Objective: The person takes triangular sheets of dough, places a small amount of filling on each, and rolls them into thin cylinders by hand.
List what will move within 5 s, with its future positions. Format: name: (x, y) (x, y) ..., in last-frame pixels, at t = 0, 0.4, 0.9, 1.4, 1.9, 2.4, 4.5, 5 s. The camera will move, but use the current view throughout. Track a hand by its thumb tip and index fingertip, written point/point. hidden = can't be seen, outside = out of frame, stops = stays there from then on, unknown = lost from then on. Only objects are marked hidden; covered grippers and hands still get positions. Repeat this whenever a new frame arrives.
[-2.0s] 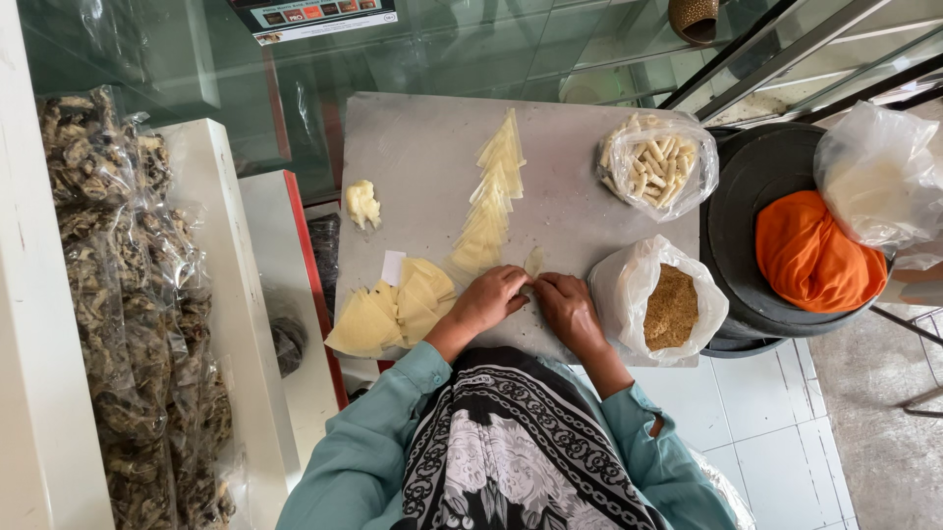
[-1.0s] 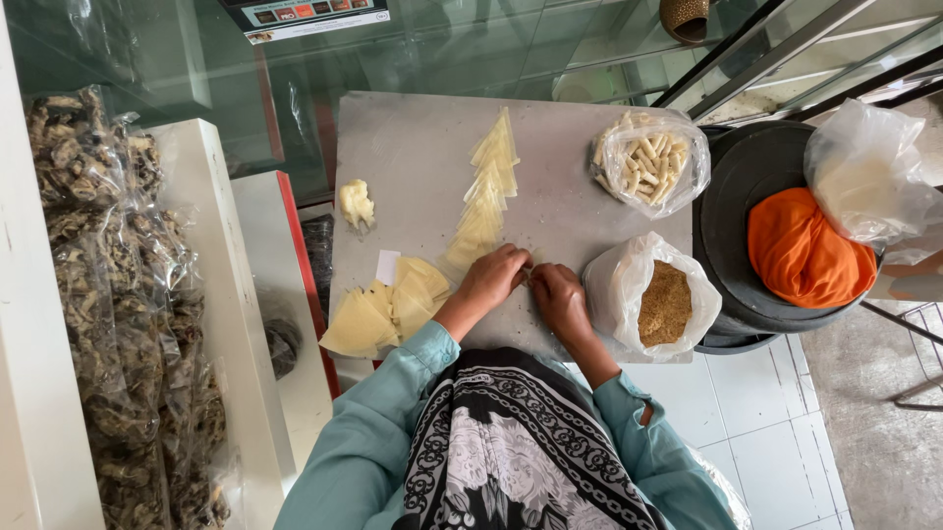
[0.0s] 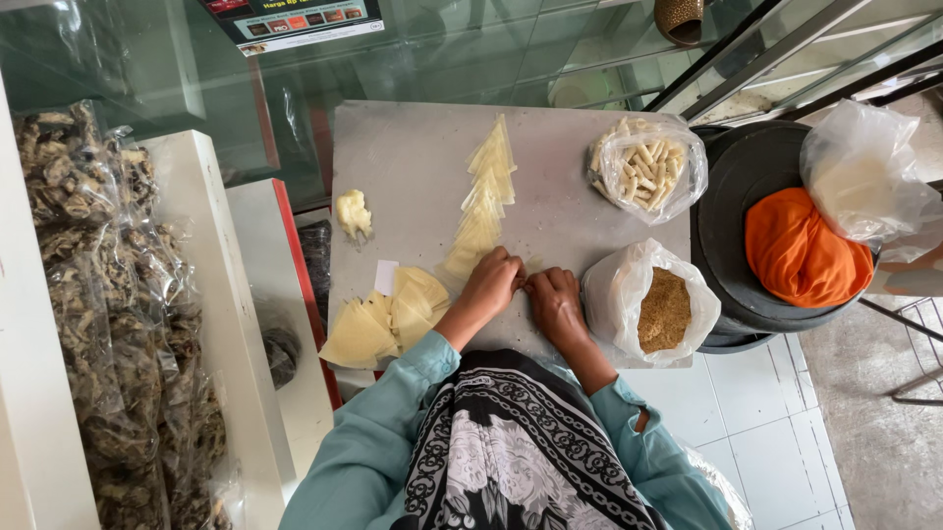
left hand: (517, 278)/(519, 274) (516, 277)/(517, 275) (516, 277)/(519, 274) (520, 272)/(517, 268) (517, 271)/(518, 267) (520, 285)/(515, 280) (442, 275)/(433, 273) (439, 282)/(441, 273)
right hand: (529, 286)/(529, 281) (529, 286)/(530, 277) (534, 282)/(532, 276) (532, 279)/(532, 272) (533, 277)/(531, 268) (537, 317)/(533, 283) (541, 257)/(539, 228) (466, 286)/(463, 281)

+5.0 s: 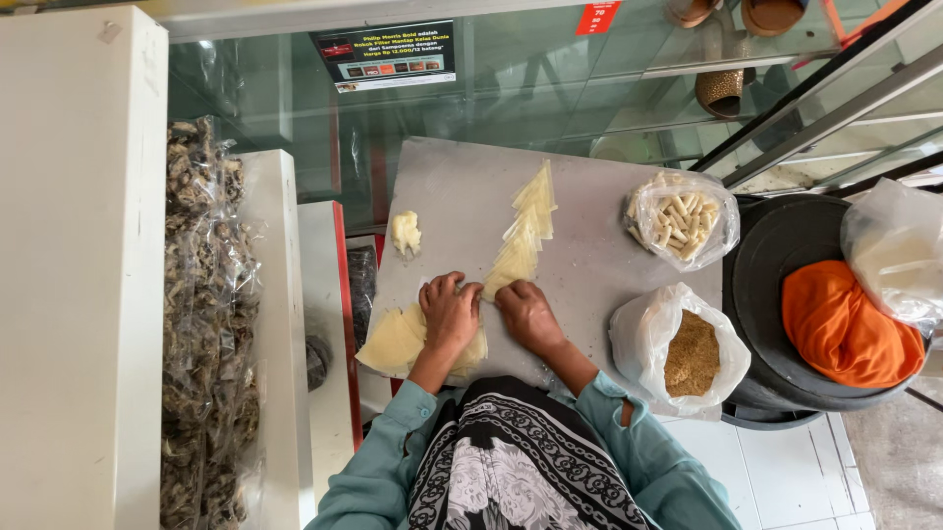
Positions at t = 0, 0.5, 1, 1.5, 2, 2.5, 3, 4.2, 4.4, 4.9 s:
triangular dough sheet: (498, 286) (551, 251) (555, 314) stops
left hand: (477, 299)/(479, 290) (479, 298)/(479, 289) (504, 302)/(501, 295) (549, 319)/(541, 311) (545, 321)/(538, 316) (539, 321)/(534, 314) (535, 314)/(532, 308) (541, 318)/(541, 312) (542, 322)/(545, 313) (545, 325)/(545, 315)
right hand: (501, 304)/(499, 299) (567, 251)/(563, 253) (566, 329)/(566, 320) (674, 353)/(683, 340) (664, 359)/(663, 355) (678, 333)/(677, 330) (550, 324)/(551, 317) (566, 340)/(570, 327) (564, 335)/(567, 328) (571, 327)/(569, 319)

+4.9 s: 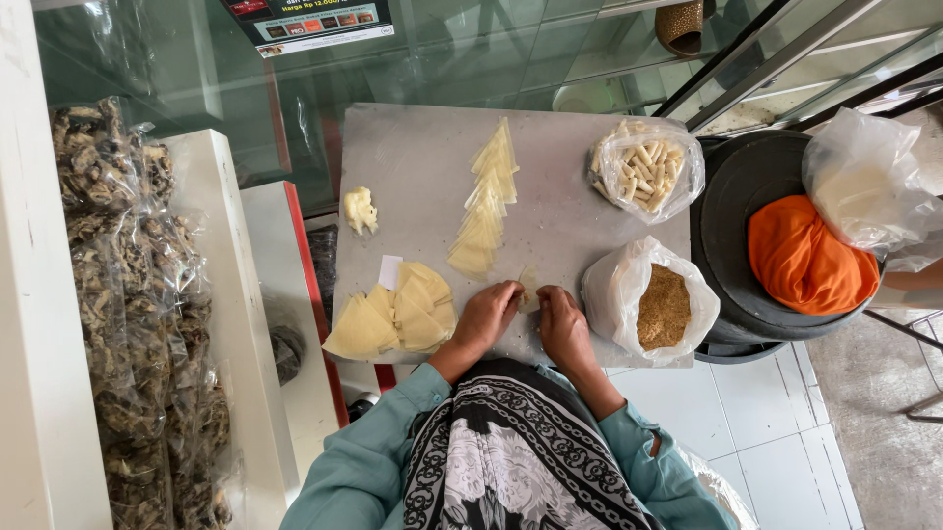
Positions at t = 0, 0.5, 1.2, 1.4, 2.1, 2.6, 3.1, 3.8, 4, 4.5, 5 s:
triangular dough sheet: (529, 294) (525, 290) (522, 290) (523, 287) (522, 279) (524, 280) (524, 282) (525, 278) (527, 279) (525, 276) (527, 263)
left hand: (518, 300)/(518, 291) (517, 302)/(519, 287) (514, 318)/(516, 298) (514, 304)/(517, 295) (514, 287)/(515, 276) (516, 292)/(515, 286) (519, 284)/(514, 278) (518, 280)/(516, 276) (514, 283)/(516, 277) (516, 273)/(514, 272) (482, 253)/(478, 249)
right hand: (545, 301)/(542, 292) (531, 302)/(530, 292) (529, 314)/(525, 298) (526, 308)/(526, 296) (528, 291)/(526, 281) (528, 293)/(526, 285) (530, 290)/(531, 285) (535, 286)/(529, 279) (537, 287)/(530, 279) (534, 301)/(529, 275) (506, 292)/(534, 245)

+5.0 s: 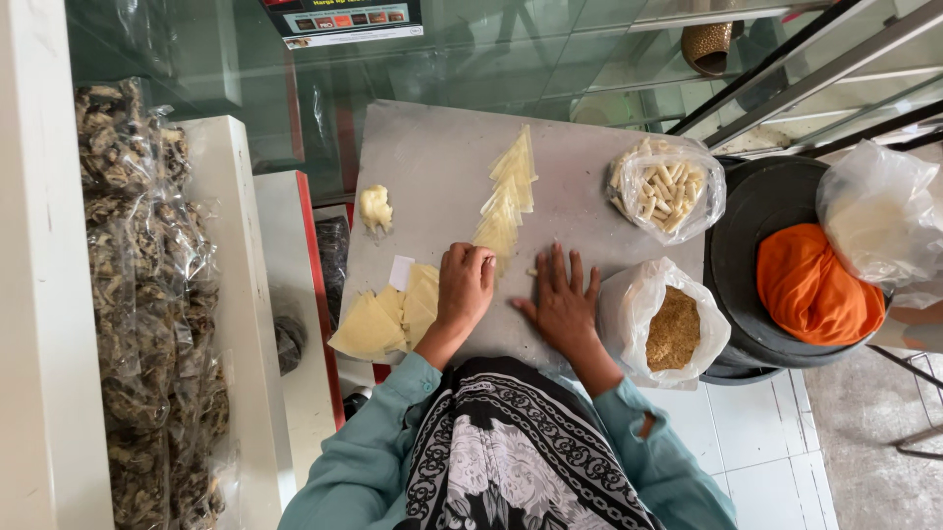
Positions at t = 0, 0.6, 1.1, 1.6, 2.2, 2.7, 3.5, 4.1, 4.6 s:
triangular dough sheet: (536, 272) (542, 243) hidden hidden hidden hidden hidden hidden hidden
triangular dough sheet: hidden hidden (482, 264) (485, 268) (511, 253) (541, 277) (555, 301) stops
left hand: (493, 260)/(489, 256) (463, 267)/(457, 255) (466, 272)/(455, 263) (470, 269)/(458, 266) (470, 270)/(469, 269) (493, 282)/(491, 276) (540, 290)/(538, 285) (530, 298)/(523, 286) (522, 295)/(516, 290)
right hand: (514, 301)/(544, 255) (570, 248)/(569, 230) (583, 243)/(586, 239) (493, 284)/(503, 260) (527, 249)/(526, 249) (547, 297)/(545, 291) (647, 346)/(651, 339) (647, 333)/(648, 326) (611, 325)/(610, 324)

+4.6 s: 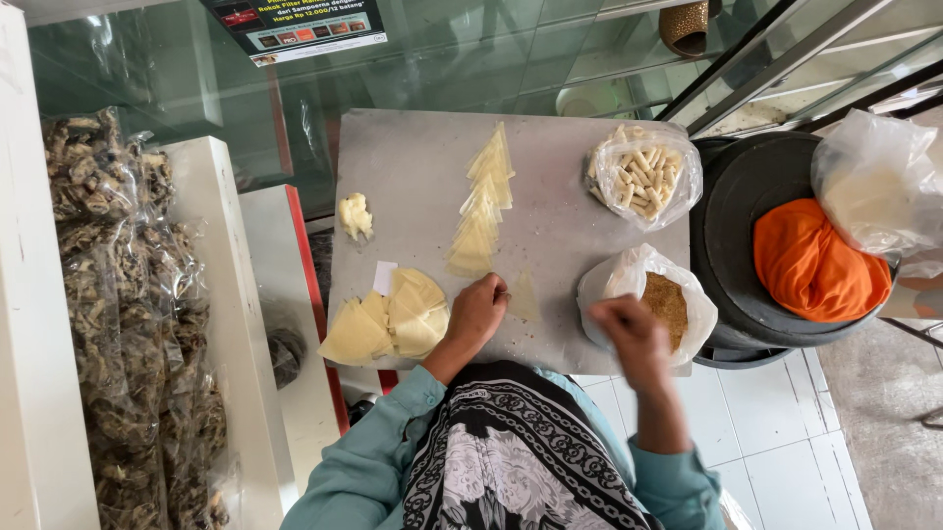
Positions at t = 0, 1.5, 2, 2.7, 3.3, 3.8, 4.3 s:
right hand: (596, 318)/(595, 316) (536, 295)/(534, 288) (540, 311)/(539, 306) (541, 314)/(548, 306) (540, 308)/(542, 304) (544, 300)/(538, 296) (527, 304)/(533, 294)

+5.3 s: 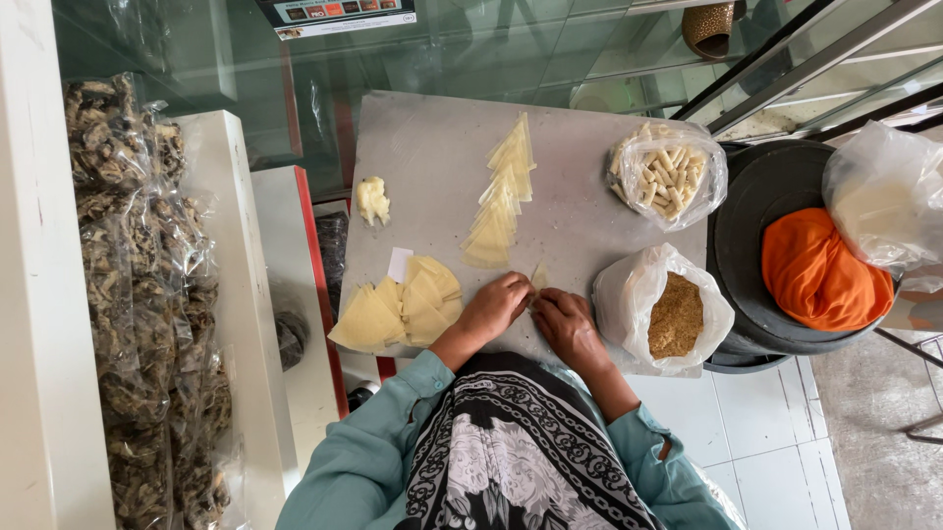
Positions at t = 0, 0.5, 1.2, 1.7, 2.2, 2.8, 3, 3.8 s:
left hand: (528, 299)/(531, 291) (525, 300)/(533, 291) (526, 287)/(522, 277) (526, 294)/(522, 289) (524, 283)/(521, 281) (523, 284)/(520, 281) (524, 284)/(521, 280) (520, 277)/(521, 273)
right hand: (539, 316)/(536, 301) (541, 309)/(540, 294) (540, 292)/(540, 284) (537, 293)/(535, 287) (535, 293)/(535, 288) (535, 289)/(534, 285) (537, 287)/(534, 281) (539, 282)/(534, 274)

